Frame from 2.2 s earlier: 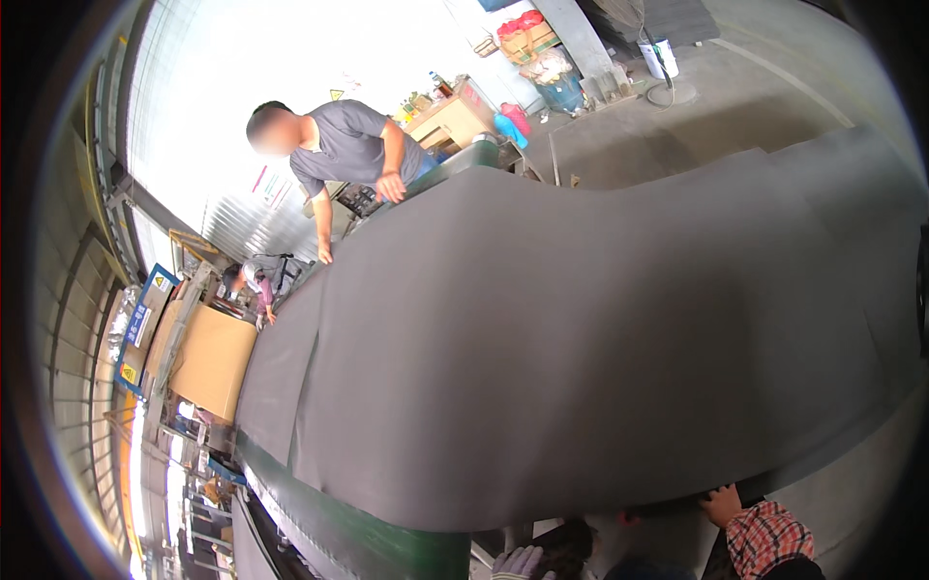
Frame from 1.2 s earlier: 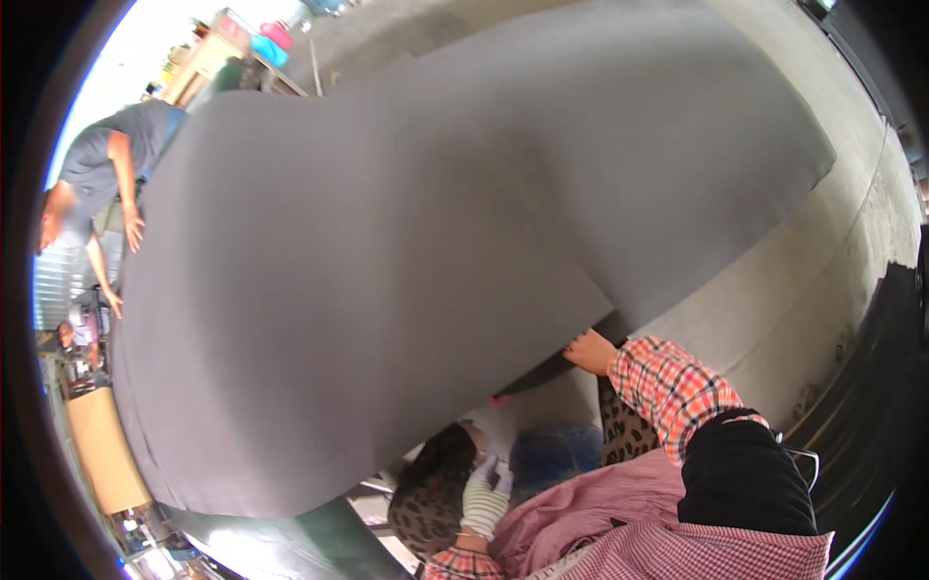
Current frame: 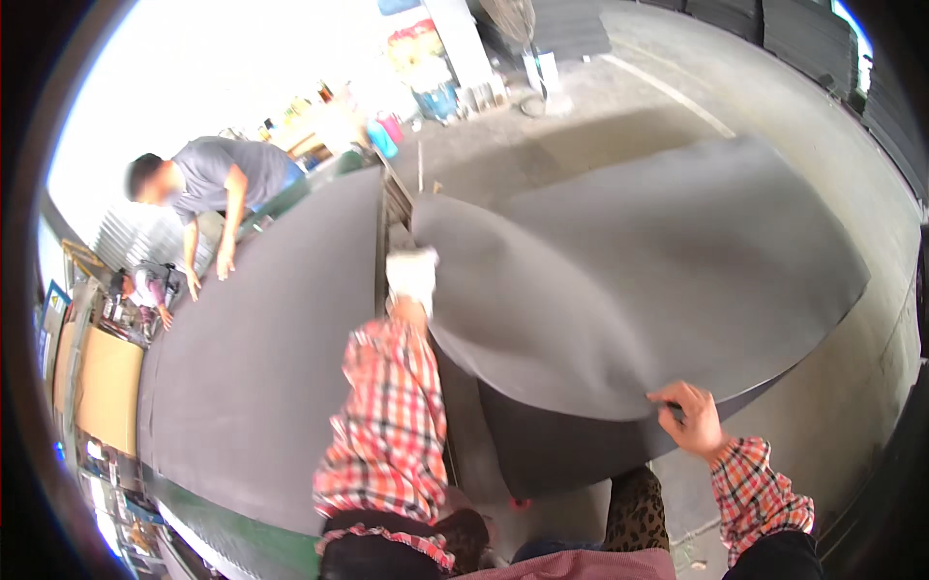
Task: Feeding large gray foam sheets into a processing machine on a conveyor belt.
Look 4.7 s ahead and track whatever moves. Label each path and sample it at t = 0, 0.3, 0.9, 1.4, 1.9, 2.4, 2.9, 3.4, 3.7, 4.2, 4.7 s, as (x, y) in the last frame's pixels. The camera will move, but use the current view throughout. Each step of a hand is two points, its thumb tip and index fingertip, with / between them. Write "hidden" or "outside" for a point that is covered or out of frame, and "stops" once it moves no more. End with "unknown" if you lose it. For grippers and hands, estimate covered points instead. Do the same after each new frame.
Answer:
large gray foam sheet: (639, 275) (552, 225) (326, 354) (366, 376) (498, 413) stops
large gray foam sheet: (559, 449) (559, 449) (559, 449) (559, 449) (559, 449) (559, 449) (696, 403) (693, 393) (664, 385) (650, 386) (381, 403)
left hand: (457, 253)/(450, 251) (233, 104)/(221, 74) (209, 469)/(184, 451) (294, 511)/(280, 499) outside outside/(433, 578) (489, 574)/(483, 560) (522, 497)/(505, 498) (513, 493)/(485, 490) (495, 434)/(479, 401) (149, 388)/(114, 355)
right hand: (679, 405)/(677, 397) (549, 439)/(529, 425) (362, 509)/(339, 495) (467, 554)/(460, 544) (582, 528)/(582, 504) (598, 513)/(600, 512) (615, 511)/(620, 508) (689, 532)/(688, 524) (731, 491)/(722, 487) (724, 465)/(717, 462) (701, 462)/(688, 453)

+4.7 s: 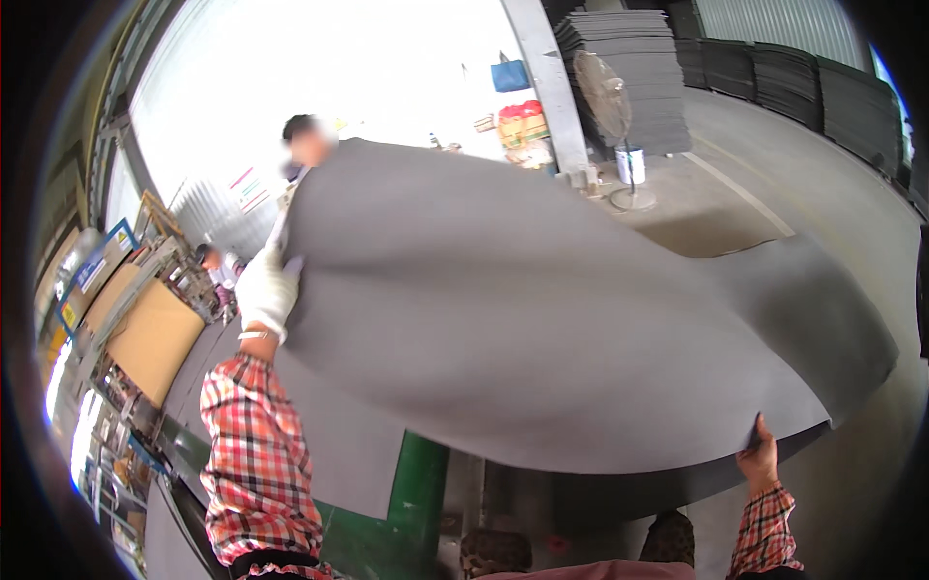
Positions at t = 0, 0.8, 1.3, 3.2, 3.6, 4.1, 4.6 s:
large gray foam sheet: (537, 319) (443, 375) (514, 388) (514, 388) (514, 388) (514, 388) hidden
large gray foam sheet: (820, 319) (820, 319) (820, 319) (723, 349) (712, 351) (640, 292) (478, 339)
left hand: (300, 268)/(281, 222) (384, 497)/(367, 486) (478, 550)/(465, 526) (567, 468)/(547, 458) (590, 426)/(579, 406) (456, 193)/(453, 170) (246, 387)/(212, 355)
right hand: (759, 414)/(747, 412) (528, 486)/(522, 490) (632, 554)/(643, 541) (766, 443)/(757, 454) (757, 445)/(758, 445) (783, 372)/(770, 376) (627, 403)/(621, 404)

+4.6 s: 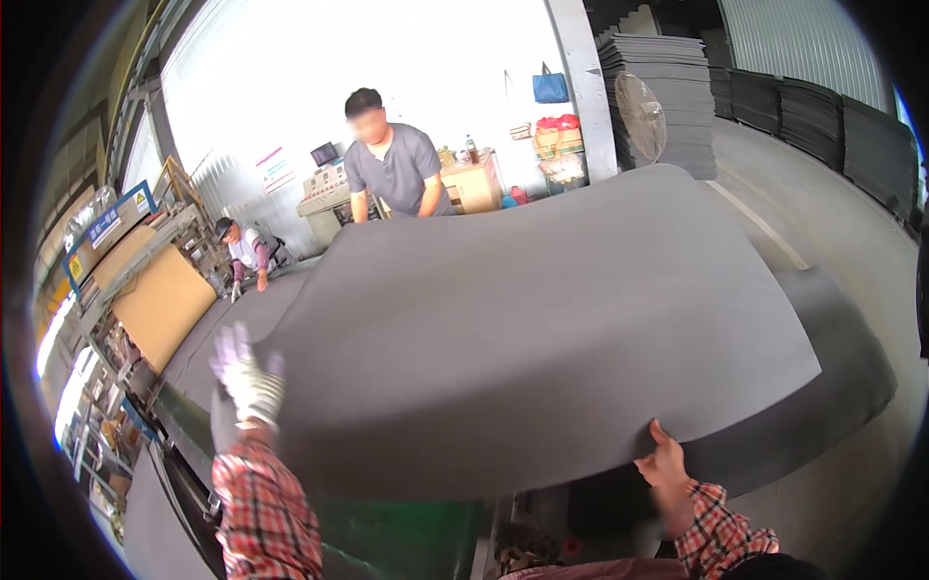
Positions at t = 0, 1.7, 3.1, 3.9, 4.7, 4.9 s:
large gray foam sheet: (523, 341) (559, 334) (559, 334) (559, 334) hidden hidden
large gray foam sheet: (842, 377) (842, 377) (749, 321) (587, 278) (537, 333) (579, 372)
left hand: (273, 360)/(242, 323) (646, 525)/(640, 492) (661, 342)/(657, 318) (335, 259)/(311, 215) (441, 454)/(442, 423) (463, 463)/(461, 434)
right hand: (656, 421)/(649, 421) (701, 470)/(698, 459) (784, 417)/(773, 418) (704, 339)/(693, 345) (605, 450)/(601, 451) (661, 496)/(670, 484)

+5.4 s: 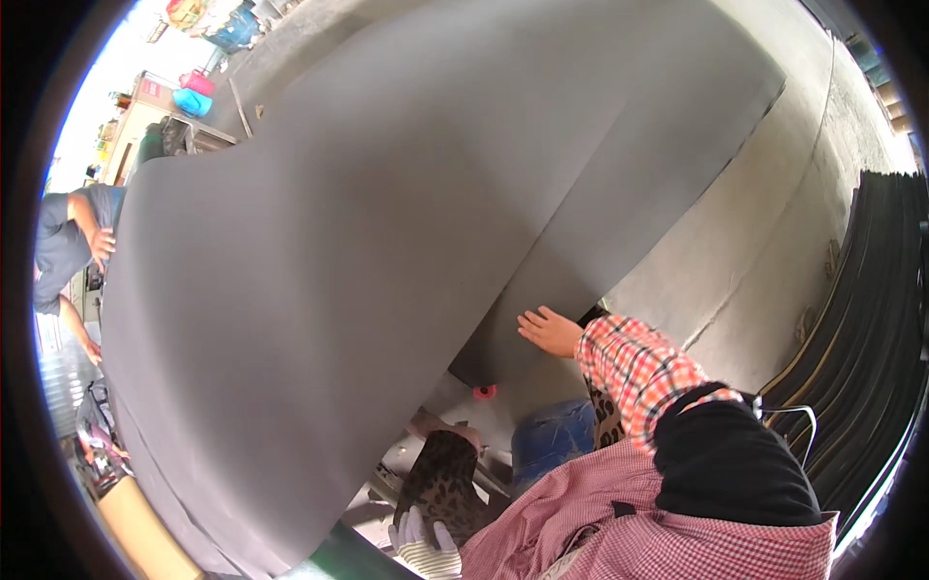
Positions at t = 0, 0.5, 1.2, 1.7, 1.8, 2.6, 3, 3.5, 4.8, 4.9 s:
large gray foam sheet: (653, 167) (653, 167) (605, 85) (579, 128) (561, 124) (219, 136) (217, 414) (220, 440) (344, 285) (344, 285)
left hand: (438, 524)/(417, 513) (457, 516)/(435, 502) (415, 365)/(437, 349) (457, 343)/(501, 308) (461, 332)/(493, 320) unknown
right hand: (540, 340)/(524, 326) (543, 333)/(522, 323) (628, 332)/(621, 325) (707, 342)/(698, 340) (736, 328)/(724, 324) (448, 540)/(428, 559) outside (311, 573)/(313, 566) (559, 334)/(550, 318) (554, 340)/(535, 322)

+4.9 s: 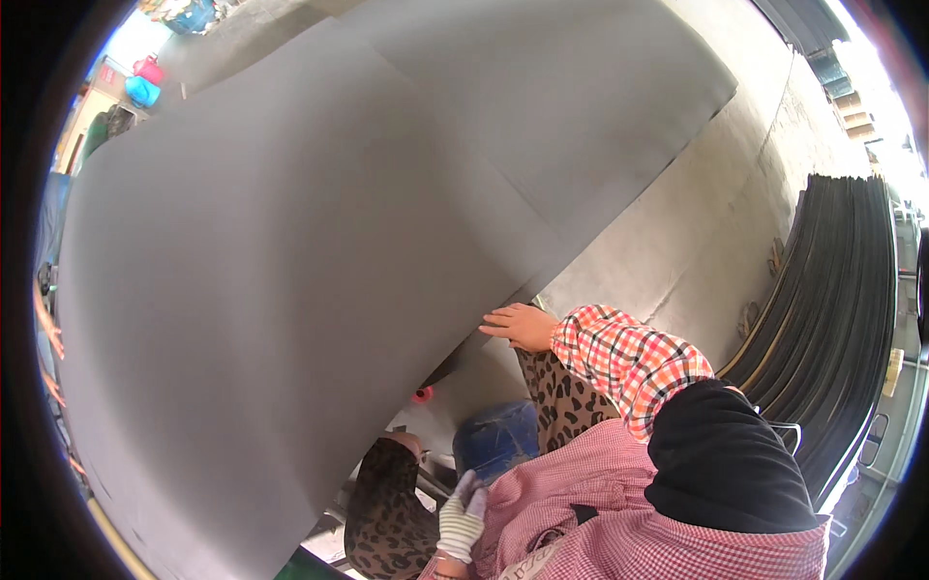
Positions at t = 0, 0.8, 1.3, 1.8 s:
large gray foam sheet: (581, 101) (452, 189) (415, 175) (363, 149)
left hand: (483, 492)/(474, 475) (474, 474)/(466, 462) (368, 371)/(373, 392) (245, 307)/(250, 304)
right hand: (511, 348)/(489, 329) (526, 313)/(514, 300) (554, 271)/(544, 264) (606, 267)/(603, 221)

